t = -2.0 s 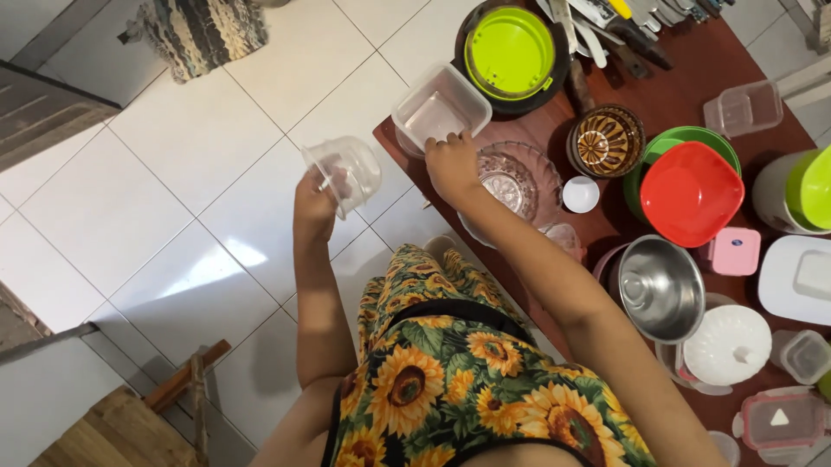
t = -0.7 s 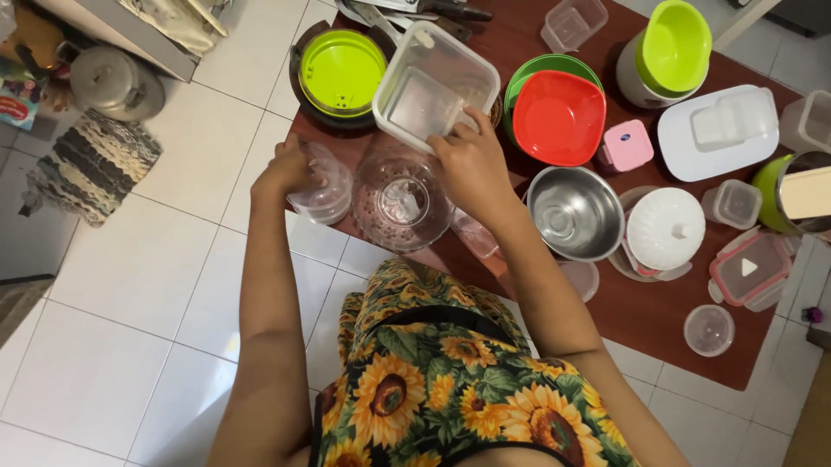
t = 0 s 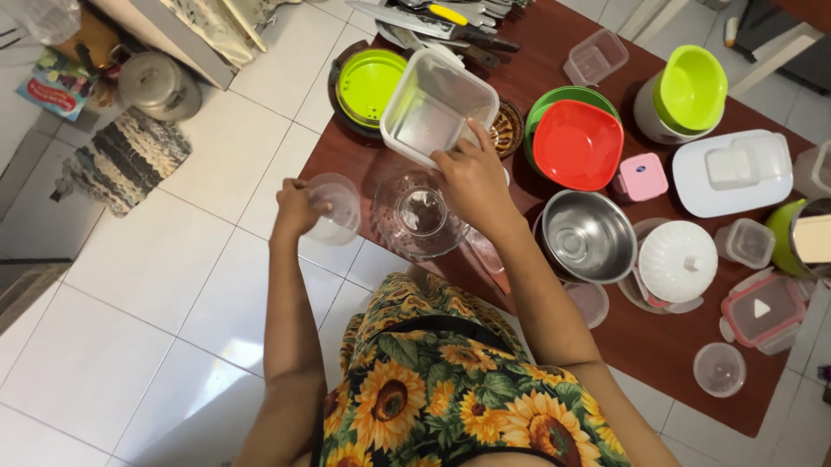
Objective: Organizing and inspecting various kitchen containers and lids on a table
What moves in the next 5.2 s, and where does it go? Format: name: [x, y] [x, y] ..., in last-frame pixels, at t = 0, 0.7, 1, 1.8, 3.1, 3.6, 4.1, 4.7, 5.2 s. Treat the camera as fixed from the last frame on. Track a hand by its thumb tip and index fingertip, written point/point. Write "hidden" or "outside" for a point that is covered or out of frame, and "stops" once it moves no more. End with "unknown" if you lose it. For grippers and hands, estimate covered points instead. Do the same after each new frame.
large square clear plastic container: [438, 109] [361, 153] [336, 169] [338, 160] [493, 228] stops
round clear plastic tub: [331, 210] [325, 248] [295, 273] [289, 265] [563, 306] [635, 330] [656, 330] [624, 309] [695, 334]
round clear plastic lid: [335, 205] [335, 237] [309, 245] [317, 228] [661, 295] [694, 377] [687, 392] [705, 390] [728, 369]
left hand: [329, 206]/[316, 192] [319, 240]/[318, 237] [286, 257]/[288, 256] [292, 250]/[296, 241] [568, 280]/[567, 276] [638, 305]/[639, 300] [651, 307]/[644, 296] [617, 296]/[616, 283] [714, 329]/[677, 305]
right hand: [430, 171]/[436, 160] [378, 200]/[377, 188] [358, 205]/[358, 194] [361, 198]/[363, 188] [678, 301]/[685, 287] [718, 342]/[705, 330] [698, 336]/[688, 324] [750, 343]/[739, 336] [790, 330]/[767, 337]

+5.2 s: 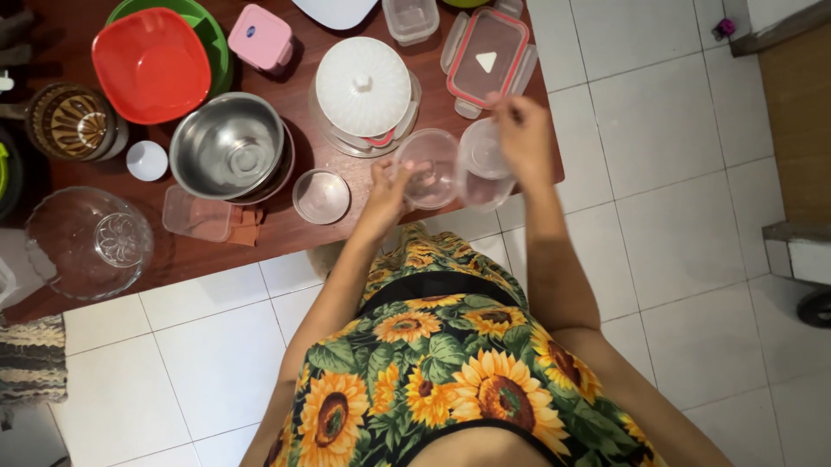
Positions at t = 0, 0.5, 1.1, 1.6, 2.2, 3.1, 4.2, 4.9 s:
round clear plastic tub: [428, 169] [422, 173] [403, 168] [392, 185] [391, 171] [385, 183] [338, 176] [335, 138]
round clear plastic lid: [484, 173] [434, 164] [404, 163] [391, 178] [390, 166] [385, 177] [338, 172] [333, 138]
left hand: [422, 156]/[406, 152] [431, 170]/[401, 137] [394, 164]/[383, 129] [387, 135]/[392, 143] [354, 142]/[372, 135] [376, 142]/[377, 140] [323, 150]/[332, 144] [320, 180]/[335, 169]
right hand: [496, 94]/[492, 116] [436, 90]/[447, 113] [417, 109]/[406, 119] [386, 135]/[387, 132] [418, 114]/[400, 119] [397, 108]/[393, 123] [369, 136]/[370, 112] [376, 107]/[394, 93]

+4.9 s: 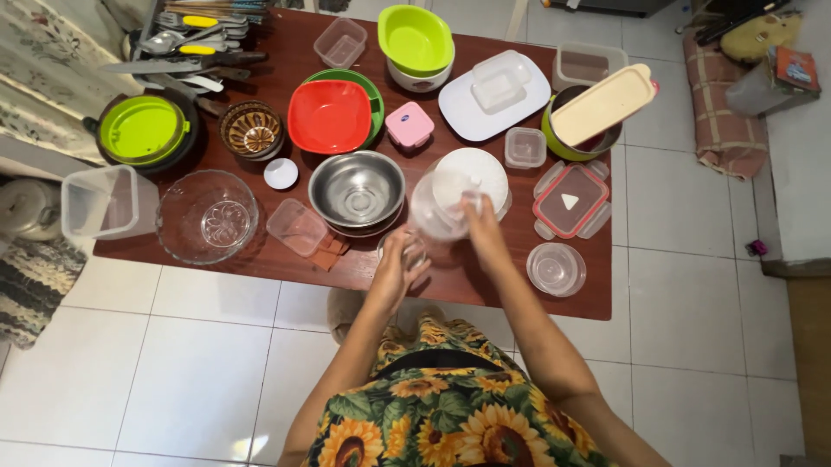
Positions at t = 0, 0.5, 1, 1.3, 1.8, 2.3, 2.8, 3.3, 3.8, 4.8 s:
round clear plastic tub: [444, 205] [408, 120] [414, 115] stops
round clear plastic lid: [441, 205] [408, 117] [413, 112] stops
small round clear plastic tub: [556, 269] [556, 269] [556, 269] [556, 269] [564, 263] [546, 270] [519, 259] [480, 233] [472, 225] [440, 227]
left hand: [400, 234]/[410, 231] [363, 284]/[380, 280] [372, 285]/[389, 284] [393, 280]/[411, 280] [370, 332]/[398, 331] [377, 328]/[393, 327] [441, 249]/[459, 238] [428, 208]/[465, 207] [421, 205]/[457, 200] [395, 206]/[434, 206]
right hand: [463, 195]/[475, 191] [425, 120]/[435, 121] [450, 131]/[456, 128] [538, 185]/[537, 178] [548, 268]/[580, 245] [549, 271]/[562, 261] [521, 253]/[519, 242] [530, 243]/[559, 229] [517, 274]/[559, 234] [517, 264]/[568, 223]

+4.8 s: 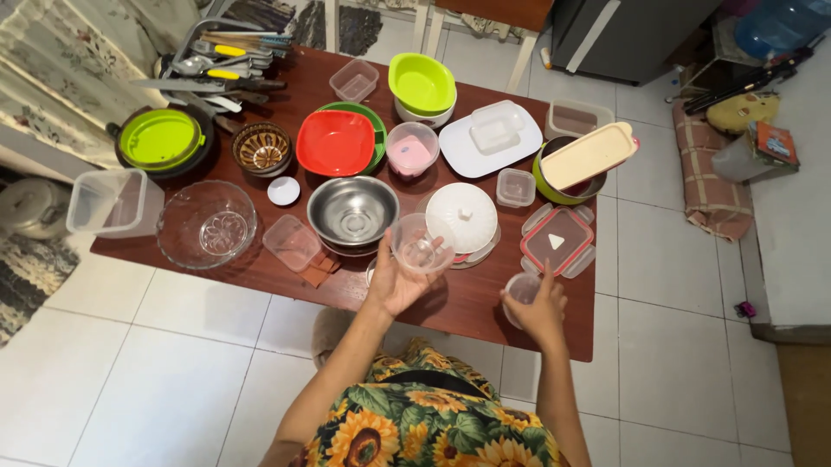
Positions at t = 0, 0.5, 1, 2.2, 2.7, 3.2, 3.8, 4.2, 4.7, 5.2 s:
small round clear plastic tub: [422, 244] [448, 248] [456, 265] [438, 266] [423, 254] [415, 256] [401, 254] [406, 258] [395, 250] [406, 255]
small round clear plastic lid: [523, 291] [518, 237] [491, 238] [515, 272] [514, 261] [512, 257] [526, 248] [475, 214] [407, 242] [428, 251]
flat round transparent lid: [525, 294] [521, 239] [497, 236] [518, 273] [514, 263] [508, 261] [492, 274] stops
left hand: [386, 227]/[422, 231] [411, 229]/[444, 231] [430, 245]/[454, 243] [418, 257]/[424, 251] [406, 246]/[416, 243] [401, 245]/[418, 247] [388, 242]/[403, 238] [395, 239]/[408, 232] [374, 229]/[393, 219] [418, 262]/[408, 228]
right hand: [499, 295]/[550, 259] [504, 251]/[559, 208] [467, 257]/[525, 211] [489, 277]/[525, 255] [491, 266]/[520, 239] [490, 265]/[516, 236] [508, 233]/[536, 219] [499, 213]/[493, 208] [413, 278]/[403, 261] [452, 256]/[460, 219]

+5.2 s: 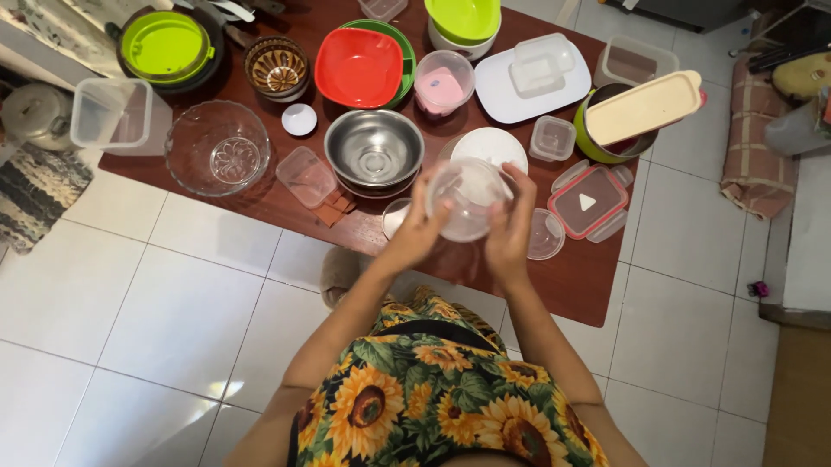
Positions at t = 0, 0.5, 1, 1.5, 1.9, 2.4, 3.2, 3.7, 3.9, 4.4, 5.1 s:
small round clear plastic tub: [465, 202] [496, 218] [460, 222] [457, 225] [459, 210] [448, 229] [451, 221] [449, 227] stops
small round clear plastic lid: [467, 197] [502, 219] [460, 215] [457, 219] [459, 205] [448, 223] [452, 216] [450, 221] stops
left hand: [455, 208]/[447, 170] [492, 236]/[490, 189] [473, 201]/[467, 192] [469, 200]/[465, 192] [442, 187]/[451, 180] [445, 190]/[448, 194] [437, 187]/[450, 187] [438, 185]/[441, 202] [444, 186]/[446, 200] [436, 189]/[448, 195] [436, 199]/[443, 207]
right hand: [495, 206]/[507, 165] [550, 181]/[502, 181] [489, 192]/[472, 192] [490, 192]/[473, 195] [487, 177]/[468, 173] [456, 189]/[447, 191] [474, 184]/[452, 177] [465, 185]/[447, 188] [469, 186]/[449, 188] [474, 182]/[452, 185] [465, 195]/[456, 188]

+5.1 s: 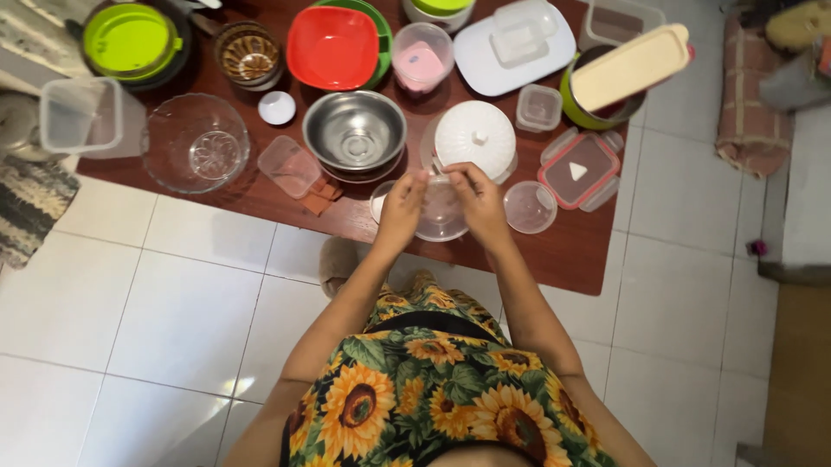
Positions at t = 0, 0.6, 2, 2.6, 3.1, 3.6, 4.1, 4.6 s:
small round clear plastic tub: [439, 210] [525, 211] [570, 229] stops
small round clear plastic lid: [439, 205] [526, 209] [572, 229] stops
stainless steel bowl: [355, 130] [355, 130] [355, 130] [351, 132] [361, 142] [345, 147] [216, 134] [172, 151]
left hand: [423, 181]/[431, 188] [443, 239]/[449, 249] [377, 229]/[387, 229] [311, 215]/[324, 220] [285, 190]/[299, 193] [288, 165]/[302, 166] [193, 147]/[198, 138] [151, 189]/[138, 180]
right hand: [452, 175]/[443, 168] [547, 213]/[539, 211] [457, 189]/[453, 181] [390, 132]/[403, 115] [410, 139]/[412, 125] [403, 143]/[403, 128] [281, 124]/[277, 107] [223, 130]/[216, 115]

